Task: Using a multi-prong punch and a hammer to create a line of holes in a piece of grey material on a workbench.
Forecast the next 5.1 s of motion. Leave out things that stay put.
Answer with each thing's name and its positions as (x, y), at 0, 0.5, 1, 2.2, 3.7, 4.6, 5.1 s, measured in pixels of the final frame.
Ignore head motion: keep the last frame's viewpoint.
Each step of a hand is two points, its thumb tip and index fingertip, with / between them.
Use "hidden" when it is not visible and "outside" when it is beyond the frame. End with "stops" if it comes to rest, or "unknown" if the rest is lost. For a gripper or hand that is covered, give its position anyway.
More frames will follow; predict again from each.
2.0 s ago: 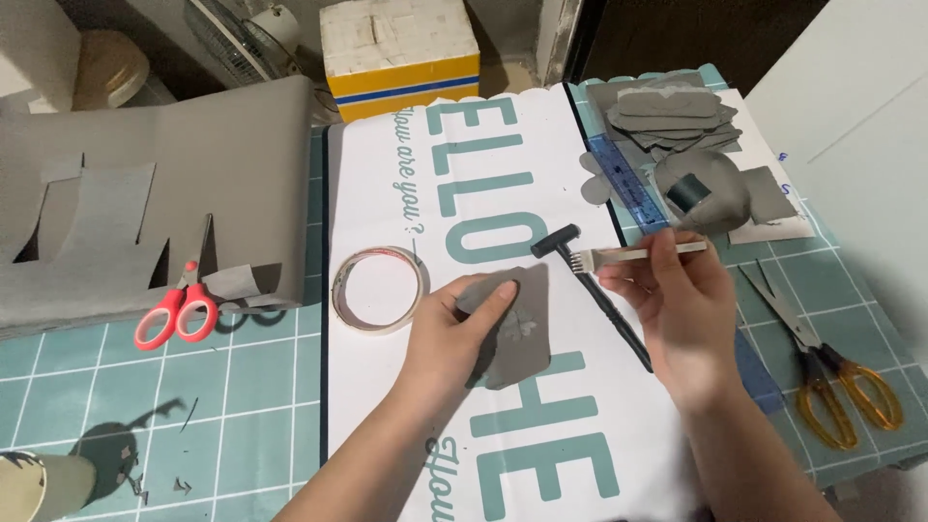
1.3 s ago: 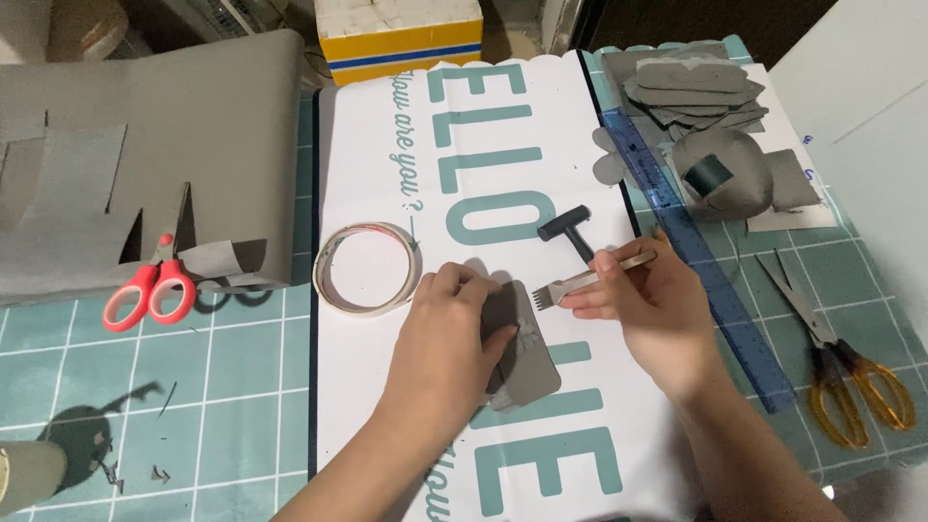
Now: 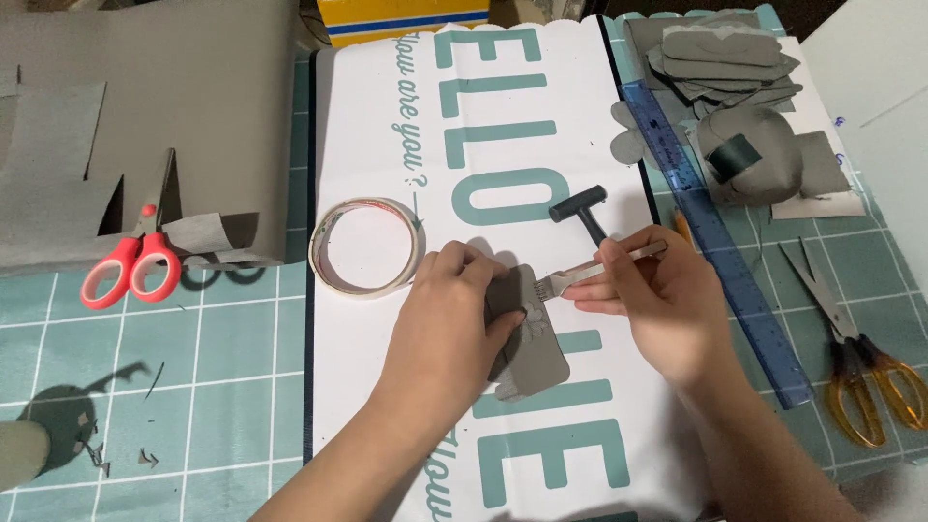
small grey leather piece: (526, 336) (527, 334) (529, 334) (539, 350) (551, 346) (539, 340) (537, 331)
metal multi-prong punch: (599, 268) (597, 266) (594, 267) (584, 260) (534, 266) (532, 275) (525, 269)
left hand: (509, 321)/(494, 276) (508, 321)/(492, 276) (510, 320)/(498, 274) (537, 331)/(532, 274) (562, 294)/(552, 291) (559, 292)/(557, 280) (556, 285)/(558, 280)
right hand: (597, 248)/(595, 260) (593, 244)/(592, 257) (583, 249)/(592, 264) (570, 251)/(584, 265) (615, 383)/(590, 371) (565, 396)/(561, 336) (587, 388)/(560, 335)

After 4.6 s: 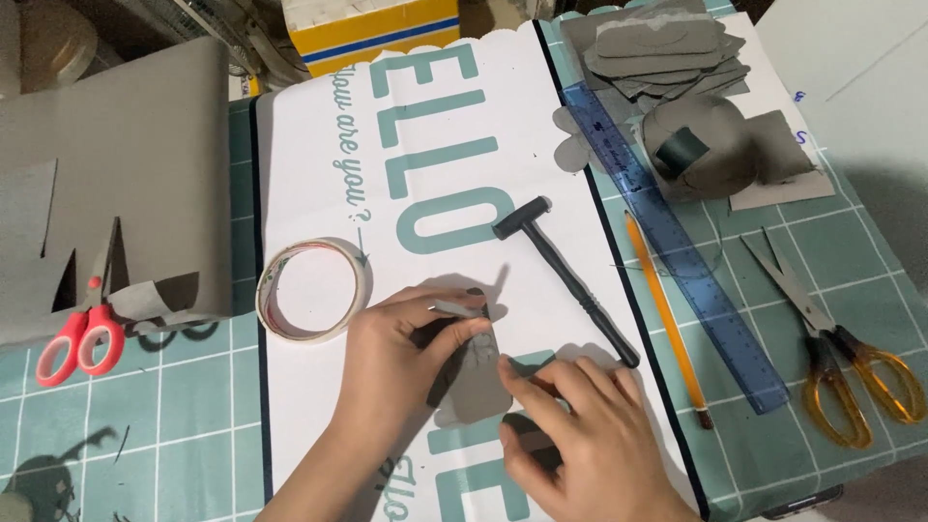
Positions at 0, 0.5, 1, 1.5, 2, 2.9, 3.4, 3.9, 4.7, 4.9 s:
metal multi-prong punch: (458, 309) (450, 304) (458, 307) (458, 310) (476, 312) (543, 281) (535, 282) (535, 288) (514, 299) (492, 305)
left hand: (486, 324)/(485, 312) (483, 317)/(486, 311) (489, 319)/(488, 306) (486, 319)/(486, 305) (497, 327)/(490, 305) (473, 343)/(453, 314) (470, 343)/(452, 316) (471, 343)/(451, 316) (486, 340)/(480, 281) (477, 327)/(484, 300)
right hand: (507, 428)/(499, 367) (533, 416)/(500, 364) (536, 422)/(496, 369) (645, 422)/(684, 412) (573, 338)/(570, 291) (532, 270)/(532, 286) (524, 271)/(521, 285) (521, 274)/(522, 293) (494, 299)/(500, 309) (471, 312)/(490, 315)

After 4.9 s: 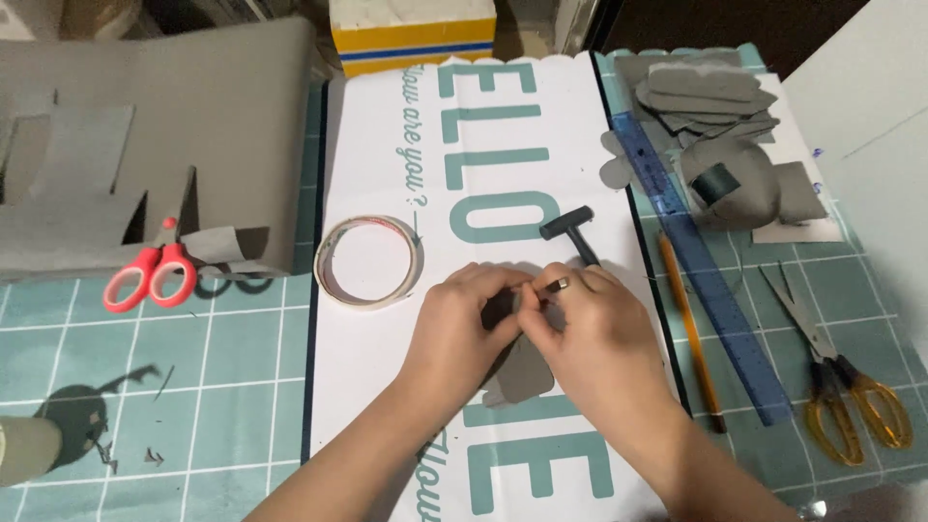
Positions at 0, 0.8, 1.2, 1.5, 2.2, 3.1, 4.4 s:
small black hammer: hidden (649, 317) (639, 313) (764, 309) (737, 298) (642, 351) (660, 317)
left hand: (529, 309)/(539, 285) (546, 312)/(543, 294) stops
right hand: (528, 294)/(544, 299) (704, 371)/(675, 306) (720, 380)/(699, 334) (745, 407)/(719, 331) (732, 383)/(723, 343) (675, 410)/(665, 350) (719, 423)/(689, 360)

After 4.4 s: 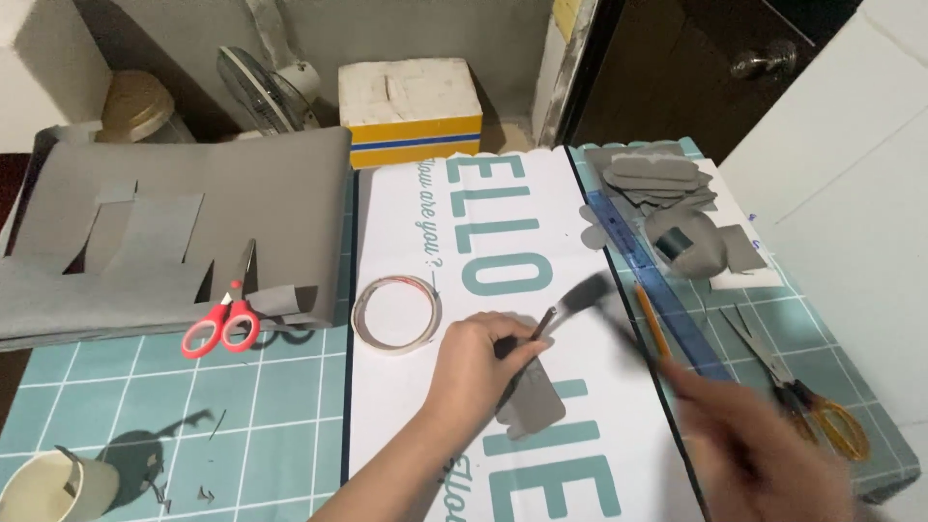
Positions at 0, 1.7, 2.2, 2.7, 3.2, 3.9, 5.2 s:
small grey leather piece: (532, 397) (536, 400) (532, 395) (530, 391) (532, 394) (532, 396) (521, 345)
metal multi-prong punch: (541, 326) (544, 329) (543, 324) (541, 322) (542, 323) (543, 329) (586, 339)
small black hammer: (635, 344) (703, 316) (638, 339) (709, 311) (619, 342) (597, 324) (585, 321)
left hand: (549, 346)/(540, 334) (548, 348)/(538, 335) (546, 346)/(539, 334) (547, 348)/(540, 333) (546, 346)/(538, 336) (549, 349)/(542, 335) (523, 314)/(538, 325)
right hand: (688, 422)/(660, 375) (744, 392)/(727, 391) (701, 404)/(693, 366) (746, 396)/(734, 385) (678, 409)/(678, 368) (612, 357)/(616, 328) (579, 339)/(584, 331)

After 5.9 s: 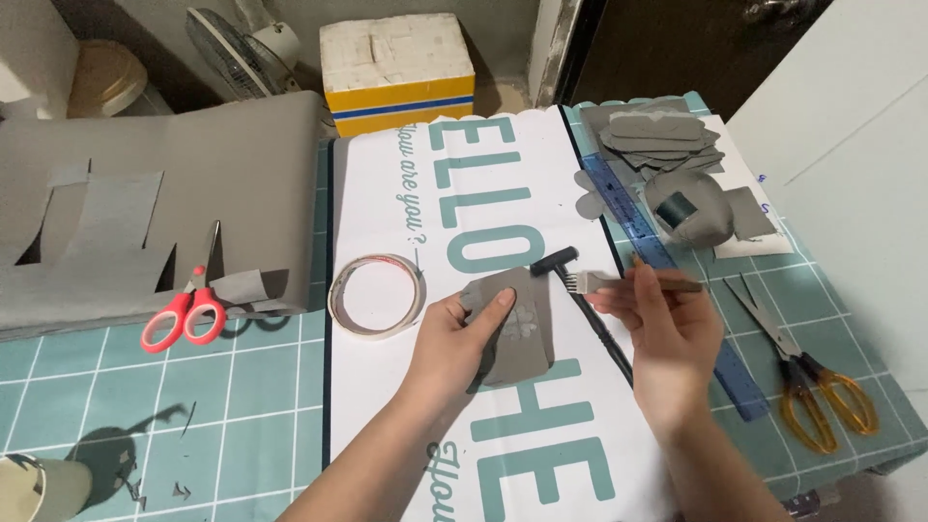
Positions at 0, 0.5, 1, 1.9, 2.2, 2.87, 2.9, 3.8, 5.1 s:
small grey leather piece: (512, 326) (510, 332) (506, 344) (504, 342) (504, 342) (505, 344) (505, 344) (508, 347) (518, 361)
metal multi-prong punch: (632, 286) (624, 291) (575, 305) (565, 300) (566, 299) (564, 299) (563, 299) (548, 302) (535, 309)
small black hammer: (587, 312) (587, 312) (587, 312) (587, 312) (587, 312) (587, 312) (587, 312) (587, 312) (636, 330)
left hand: (509, 290)/(524, 300) (522, 306)/(511, 286) (488, 319)/(484, 291) (486, 323)/(483, 295) (486, 322)/(484, 295) (486, 321)/(484, 293) (486, 321)/(484, 293) (497, 321)/(498, 294) (539, 328)/(534, 305)
right hand: (647, 275)/(634, 277) (637, 280)/(621, 286) (575, 294)/(568, 305) (562, 285)/(554, 304) (562, 285)/(559, 306) (554, 285)/(559, 306) (554, 285)/(559, 306) (531, 294)/(548, 311) (666, 379)/(648, 312)

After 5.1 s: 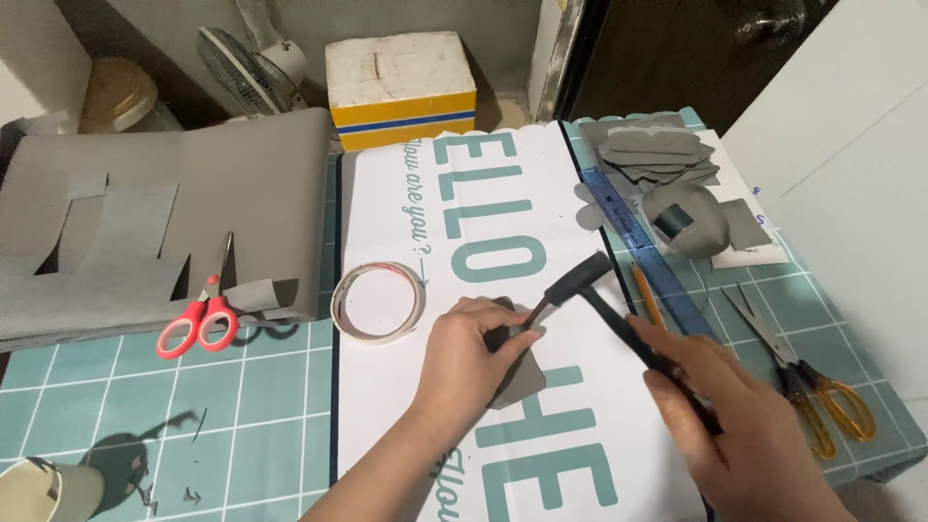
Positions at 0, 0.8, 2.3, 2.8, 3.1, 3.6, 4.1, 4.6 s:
small black hammer: (629, 336) (644, 324) (811, 356) (685, 321) (734, 318) (612, 342) (625, 342) (641, 308)
right hand: (659, 384)/(642, 320) (668, 377)/(658, 331) (736, 374)/(733, 403) (688, 395)/(678, 347) (755, 369)/(746, 398) (643, 384)/(621, 335) (654, 384)/(638, 357) (689, 390)/(672, 333)

